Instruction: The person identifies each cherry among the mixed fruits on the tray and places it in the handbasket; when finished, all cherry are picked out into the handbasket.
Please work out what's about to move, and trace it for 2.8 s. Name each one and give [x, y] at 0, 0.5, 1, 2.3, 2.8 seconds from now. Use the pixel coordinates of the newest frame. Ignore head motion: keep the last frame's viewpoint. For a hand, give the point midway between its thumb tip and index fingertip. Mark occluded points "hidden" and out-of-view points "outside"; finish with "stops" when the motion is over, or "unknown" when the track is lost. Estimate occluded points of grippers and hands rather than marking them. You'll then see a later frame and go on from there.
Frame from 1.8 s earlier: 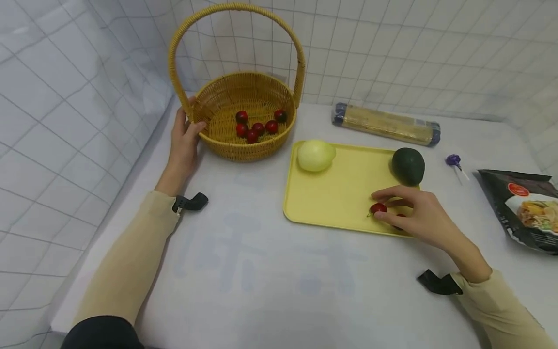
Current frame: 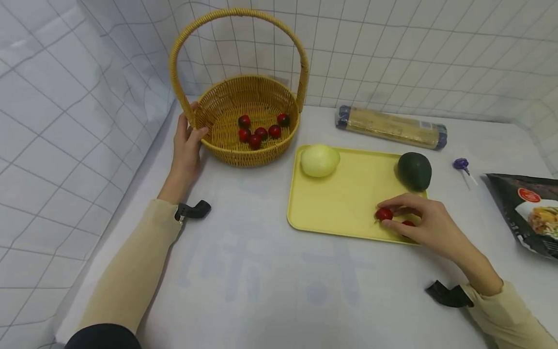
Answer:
dark red cherry: [384, 214] [379, 208] [355, 173] [261, 115] [259, 122]
right hand: [373, 217] [368, 210] [344, 176] [249, 116] [255, 112]

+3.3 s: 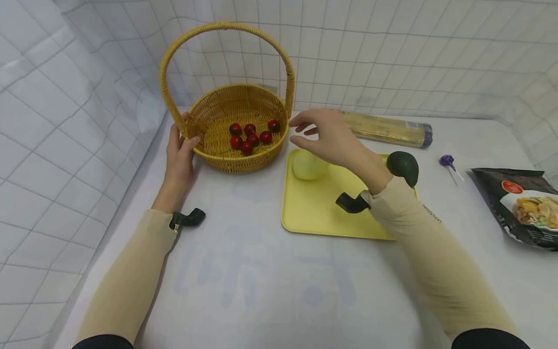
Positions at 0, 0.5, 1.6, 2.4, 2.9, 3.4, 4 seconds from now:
dark red cherry: hidden [398, 226] [398, 226] [399, 224] [399, 220] [386, 217] [381, 217]
right hand: [282, 134] [322, 159] [373, 209] [381, 222] [383, 223] [374, 220] [370, 220]

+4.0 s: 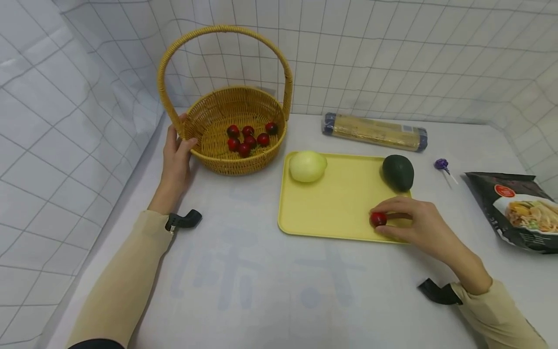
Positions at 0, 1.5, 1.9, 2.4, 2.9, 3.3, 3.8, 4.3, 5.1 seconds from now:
dark red cherry: [378, 219] [280, 124] [253, 119] [250, 115] [262, 117] stops
right hand: [366, 222] [268, 127] [241, 117] [240, 115] [243, 118] [259, 127] [311, 146] [375, 167] [409, 178]

